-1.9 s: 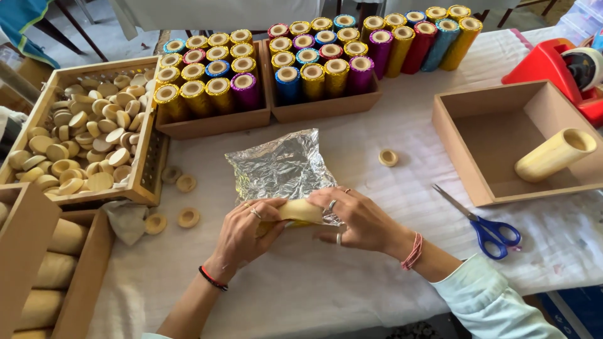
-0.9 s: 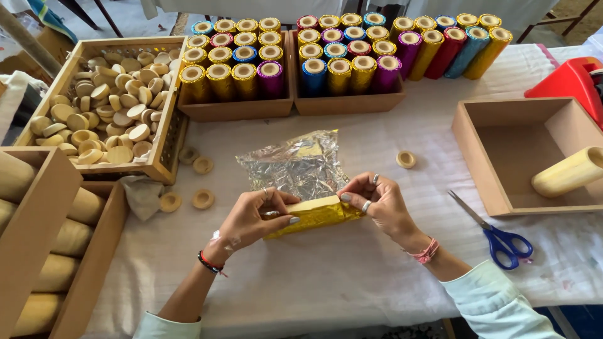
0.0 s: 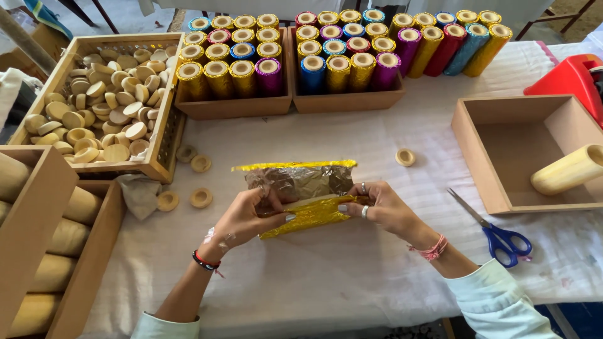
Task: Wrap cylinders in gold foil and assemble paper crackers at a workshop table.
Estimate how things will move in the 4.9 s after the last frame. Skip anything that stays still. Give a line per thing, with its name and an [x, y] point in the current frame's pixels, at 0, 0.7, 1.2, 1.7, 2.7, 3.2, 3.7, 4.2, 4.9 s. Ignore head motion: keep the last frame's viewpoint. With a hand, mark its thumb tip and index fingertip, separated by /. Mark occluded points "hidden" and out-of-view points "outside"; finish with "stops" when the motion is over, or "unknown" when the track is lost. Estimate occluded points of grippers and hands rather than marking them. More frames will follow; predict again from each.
wooden cylinder: [307, 205] [309, 206] [307, 210] [300, 216] [309, 211] [311, 209] [314, 210] stops
gold foil sheet: [301, 195] [306, 187] [303, 186] [298, 187] [313, 189] [314, 189] [314, 186] [320, 193] [317, 196]
left hand: [284, 216]/[277, 212] [286, 210]/[276, 202] [281, 210]/[272, 203] [278, 206]/[276, 198] [309, 228]/[309, 194] [312, 225]/[311, 195] stops
right hand: [343, 209]/[341, 205] [355, 177]/[353, 177] [390, 167]/[390, 166] [324, 230]/[312, 200] [325, 232]/[321, 195] [326, 232]/[322, 196] [328, 221]/[326, 186] [344, 182]/[350, 154] [339, 183]/[336, 182]

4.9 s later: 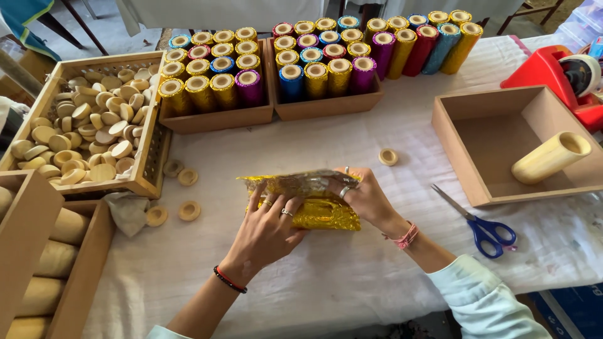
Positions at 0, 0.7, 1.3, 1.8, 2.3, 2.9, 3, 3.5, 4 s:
wooden cylinder: [305, 213] [308, 211] [299, 209] [300, 210] [311, 211] [329, 184] stops
gold foil sheet: [305, 199] [307, 200] [299, 204] [300, 210] [311, 211] [329, 184] stops
left hand: [305, 230]/[299, 198] [309, 229]/[297, 196] [306, 226]/[286, 206] [298, 212]/[290, 188] [300, 210]/[301, 201] [333, 199]/[326, 166] [330, 199]/[325, 166] [325, 196]/[323, 167] [319, 196]/[319, 167]
right hand: [325, 185]/[323, 184] [328, 186]/[323, 190] [326, 224]/[316, 204] [337, 224]/[312, 208] [339, 218]/[323, 199] [353, 181]/[346, 170] [352, 179]/[344, 168] [345, 197]/[339, 174] [344, 199]/[334, 169]

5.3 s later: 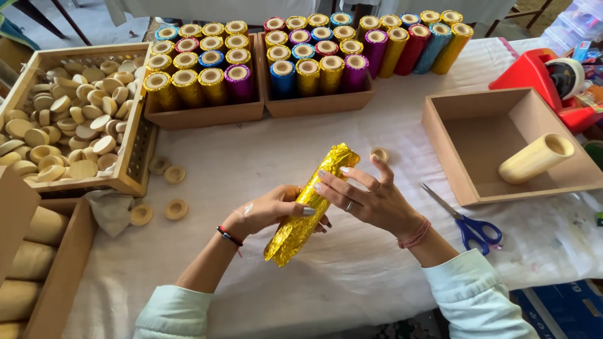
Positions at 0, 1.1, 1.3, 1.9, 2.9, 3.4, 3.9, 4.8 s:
wooden cylinder: [310, 204] [324, 204] [324, 204] [323, 203] [322, 204] [310, 189] [327, 159] [319, 192]
gold foil sheet: [310, 204] [324, 204] [324, 204] [323, 204] [322, 204] [310, 189] [325, 155] [319, 188]
left hand: [310, 212]/[323, 209] [334, 216]/[322, 179] [335, 213]/[322, 181] [335, 213]/[322, 181] [337, 214]/[324, 178] [321, 205]/[309, 163] [307, 181]/[272, 141] [314, 139]/[315, 134]
right hand: [333, 194]/[317, 187] [333, 198]/[330, 180] [333, 196]/[332, 178] [333, 195]/[336, 181] [331, 194]/[334, 177] [330, 189]/[343, 150] [329, 192]/[336, 164] [328, 211]/[330, 191]

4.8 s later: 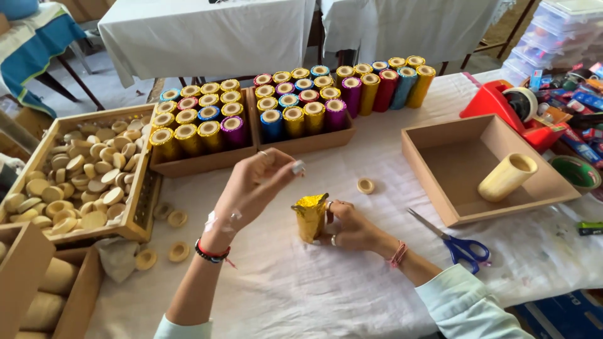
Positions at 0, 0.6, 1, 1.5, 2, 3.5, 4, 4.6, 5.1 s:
left hand: [295, 171]/[297, 167] [307, 207]/[308, 197] [297, 173]/[290, 173] [307, 169]/[301, 161] [319, 230]/[290, 170] [308, 208]/[315, 194] [308, 211]/[314, 195] [305, 204]/[314, 196] [305, 204]/[314, 194]
right hand: [320, 239]/[320, 219] [319, 239]/[320, 219] [320, 240]/[321, 222] [320, 241]/[324, 224] [315, 241]/[324, 225] [329, 222]/[326, 188] [320, 176]/[315, 179] [327, 201]/[322, 199] [320, 207]/[316, 202]

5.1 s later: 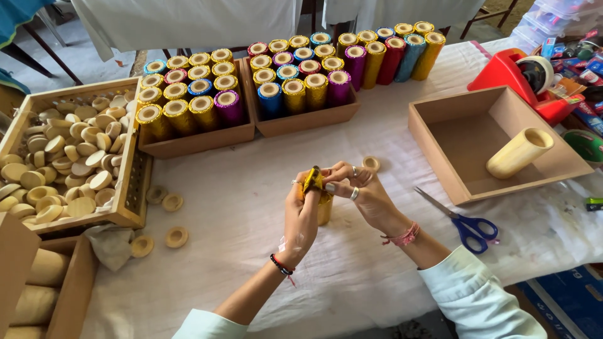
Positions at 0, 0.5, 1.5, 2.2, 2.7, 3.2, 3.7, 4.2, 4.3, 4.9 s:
wooden cylinder: [320, 200] [319, 201] [320, 204] [320, 206] [319, 204] [319, 203] [316, 207] [317, 210] [314, 206] [292, 218]
gold foil sheet: [318, 193] [319, 195] [320, 199] [320, 202] [319, 201] [319, 200] [316, 203] [316, 208] [313, 204] [290, 217]
left hand: [315, 185]/[324, 174] [307, 179]/[322, 157] [318, 190]/[328, 168] [315, 189]/[324, 177] [311, 193]/[325, 173] [307, 193]/[325, 171] [306, 186]/[316, 176] [309, 197]/[316, 193] [306, 195]/[310, 191] [279, 208]/[282, 201]
right hand: [331, 188]/[327, 183] [319, 189]/[309, 181] [324, 186]/[315, 172] [326, 195]/[313, 175] [326, 188]/[319, 183] [332, 204]/[317, 190] [329, 208]/[320, 200] [353, 209]/[353, 200] [399, 188]/[402, 182] [574, 79]/[565, 86]

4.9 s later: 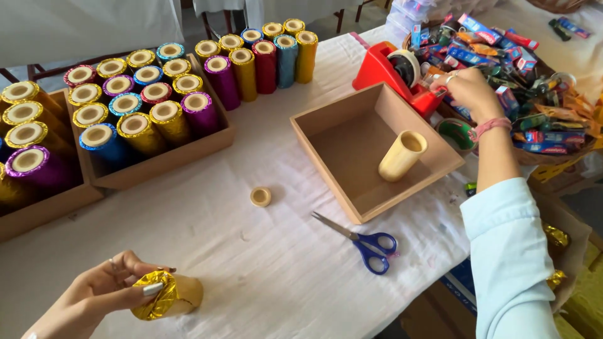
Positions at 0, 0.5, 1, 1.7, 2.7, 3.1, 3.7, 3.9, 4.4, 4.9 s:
wooden cylinder: [171, 295] [170, 291] [171, 291] [165, 290] [154, 298] stops
gold foil sheet: [167, 295] [166, 291] [167, 291] [163, 289] [154, 295] stops
piece of clear tape: hidden hidden [432, 89] [441, 99] [139, 271] [149, 271] [150, 268] [147, 268] [151, 265] hidden
left hand: [146, 289]/[153, 274] [147, 284]/[149, 273] [152, 282]/[150, 276] [145, 282]/[144, 274] [147, 280]/[151, 267] [149, 280]/[153, 266] [149, 277]/[156, 263] [145, 278]/[156, 262] [141, 278]/[155, 262] [139, 278]/[155, 261]
right hand: [438, 78]/[433, 85] [438, 82]/[436, 81] [442, 87]/[452, 82] [449, 97]/[466, 90] [140, 277]/[147, 250] [150, 274]/[151, 246] [155, 270]/[158, 240] [150, 275]/[159, 238] [152, 271]/[165, 249] [131, 269]/[144, 260]

